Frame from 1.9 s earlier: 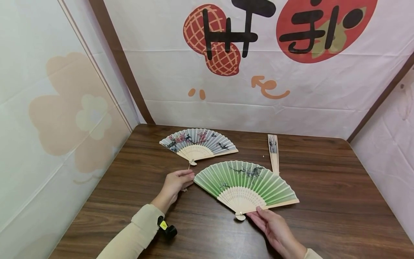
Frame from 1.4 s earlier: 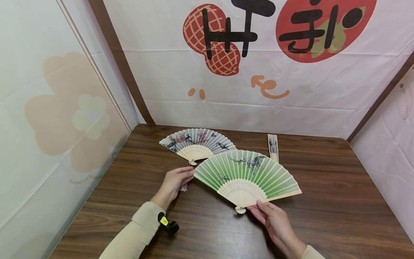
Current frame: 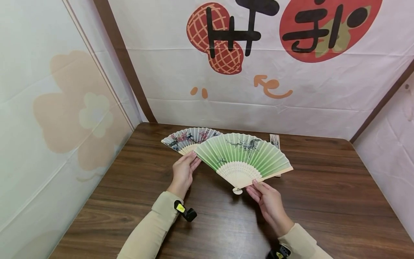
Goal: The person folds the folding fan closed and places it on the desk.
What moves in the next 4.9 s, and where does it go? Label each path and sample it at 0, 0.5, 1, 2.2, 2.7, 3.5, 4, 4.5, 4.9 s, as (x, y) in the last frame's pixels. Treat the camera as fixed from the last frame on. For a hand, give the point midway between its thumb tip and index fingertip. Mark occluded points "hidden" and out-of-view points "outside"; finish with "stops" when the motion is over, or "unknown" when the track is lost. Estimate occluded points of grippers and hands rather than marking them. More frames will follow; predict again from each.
green folding fan: (241, 160) (242, 161) (241, 162) (239, 164) (239, 166) (238, 167) (238, 169) stops
left hand: (187, 152) (189, 151) (189, 149) (190, 148) (191, 149) (193, 150) stops
right hand: (244, 181) (245, 183) (243, 183) (240, 185) (239, 185) (238, 186) (238, 187) stops

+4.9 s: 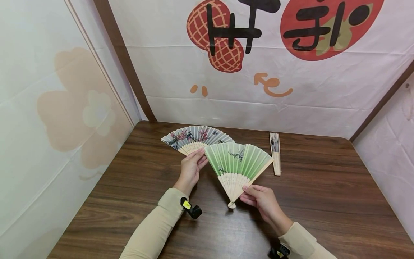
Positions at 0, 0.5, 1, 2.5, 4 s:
left hand: (195, 149) (197, 150) (197, 150) (199, 152) (204, 153)

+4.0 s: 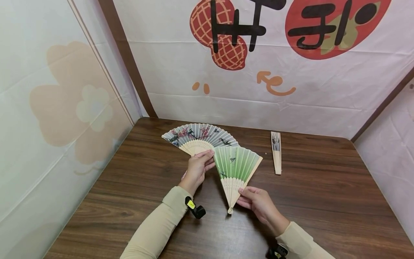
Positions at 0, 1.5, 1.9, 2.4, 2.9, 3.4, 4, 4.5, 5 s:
left hand: (205, 151) (208, 154) (209, 154) (212, 155) (214, 158) (215, 159) (217, 160) (219, 162) (221, 164)
right hand: (231, 190) (227, 192) (226, 193) stops

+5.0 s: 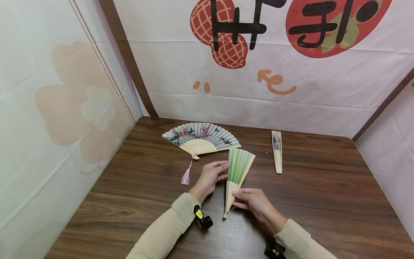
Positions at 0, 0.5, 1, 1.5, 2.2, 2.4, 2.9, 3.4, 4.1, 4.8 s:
green folding fan: (235, 178) (235, 178) (235, 179) (240, 172) stops
left hand: (221, 163) (221, 163) (222, 164) (227, 170) stops
right hand: (225, 194) (224, 194) (224, 193) (229, 184) stops

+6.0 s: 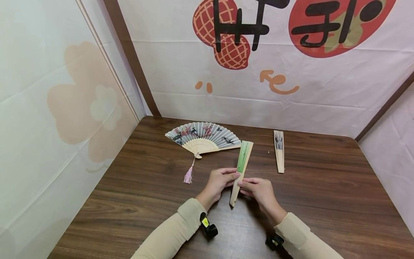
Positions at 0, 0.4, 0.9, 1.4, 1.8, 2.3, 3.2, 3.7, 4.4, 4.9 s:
green folding fan: (241, 171) (241, 168) (247, 158) (250, 149) stops
left hand: (231, 171) (231, 169) (233, 169) (238, 159) (240, 157) (240, 158) (238, 158) (228, 147) (194, 133) (171, 132)
right hand: (231, 181) (233, 176) (239, 167) (242, 160) (244, 158) (245, 158) (246, 158) (237, 153) (217, 151) (210, 151)

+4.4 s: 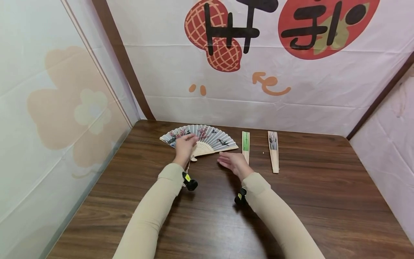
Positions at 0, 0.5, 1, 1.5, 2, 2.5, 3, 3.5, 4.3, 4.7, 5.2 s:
gray floral folding fan with pink tassel: (198, 141) (198, 141) (198, 141) (198, 141) (198, 142) (198, 141) (198, 140) (201, 137) (203, 138) stops
left hand: (188, 136) (165, 135) (153, 138) (152, 138) (153, 138) (152, 138) (150, 138) (151, 135) (154, 132) (157, 131) (159, 130)
right hand: (212, 153) (205, 153) (202, 154) (198, 153) (194, 152) (194, 153) (194, 155) (199, 154) (201, 157) stops

